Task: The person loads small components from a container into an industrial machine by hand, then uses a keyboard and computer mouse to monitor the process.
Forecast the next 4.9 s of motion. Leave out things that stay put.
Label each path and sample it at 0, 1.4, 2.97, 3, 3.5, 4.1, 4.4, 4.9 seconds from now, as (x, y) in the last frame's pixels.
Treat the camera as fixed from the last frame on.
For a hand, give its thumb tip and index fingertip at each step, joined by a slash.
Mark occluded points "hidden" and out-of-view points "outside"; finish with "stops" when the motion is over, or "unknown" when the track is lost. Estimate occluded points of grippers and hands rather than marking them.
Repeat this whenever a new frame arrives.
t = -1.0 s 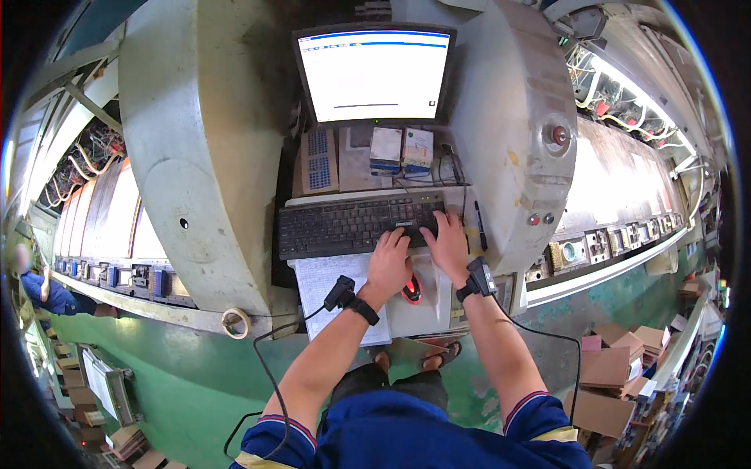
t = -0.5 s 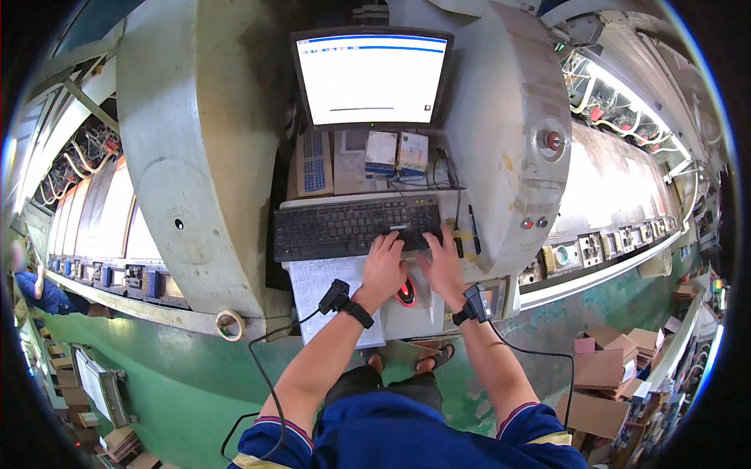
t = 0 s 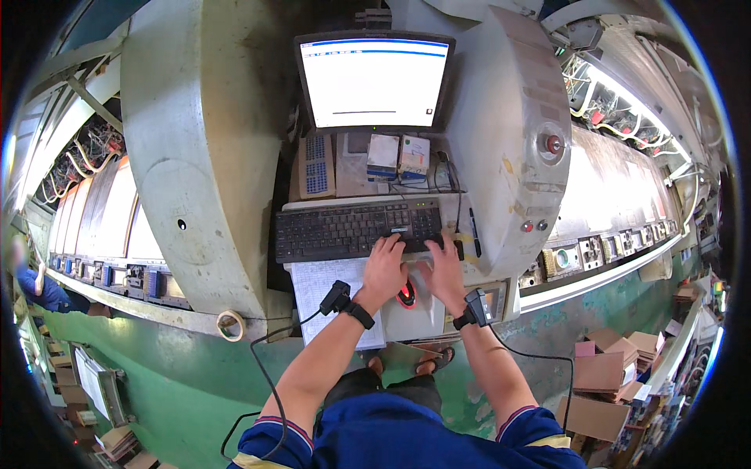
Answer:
left hand: (402, 265)/(403, 244) (403, 269)/(404, 245) (374, 315)/(369, 313) (374, 314)/(369, 312) (369, 310)/(365, 309) stops
right hand: (425, 263)/(430, 241) (432, 256)/(442, 237) (419, 358)/(426, 359) (418, 356)/(425, 356) (450, 364)/(454, 368) (442, 384)/(448, 386) (449, 362)/(454, 360) (451, 347)/(458, 341)

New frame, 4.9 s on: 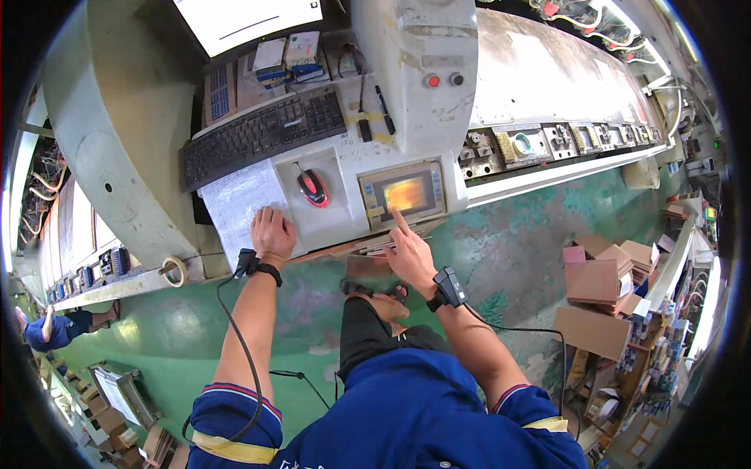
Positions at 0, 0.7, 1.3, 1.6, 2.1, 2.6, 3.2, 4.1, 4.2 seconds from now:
left hand: (284, 221)/(280, 221) (289, 222)/(284, 219) (284, 221)/(279, 220) (221, 203)/(218, 208) (225, 191)/(227, 201) (332, 320)/(329, 313) (452, 329)/(446, 318) (571, 233)/(566, 232) (572, 231)/(567, 230)
right hand: (388, 249)/(395, 241) (387, 305)/(393, 303) (374, 317)/(380, 314) (422, 374)/(428, 375) (404, 382)/(410, 381) (413, 377)/(412, 380) (478, 372)/(473, 374) (559, 349)/(559, 351) (562, 343)/(562, 345)

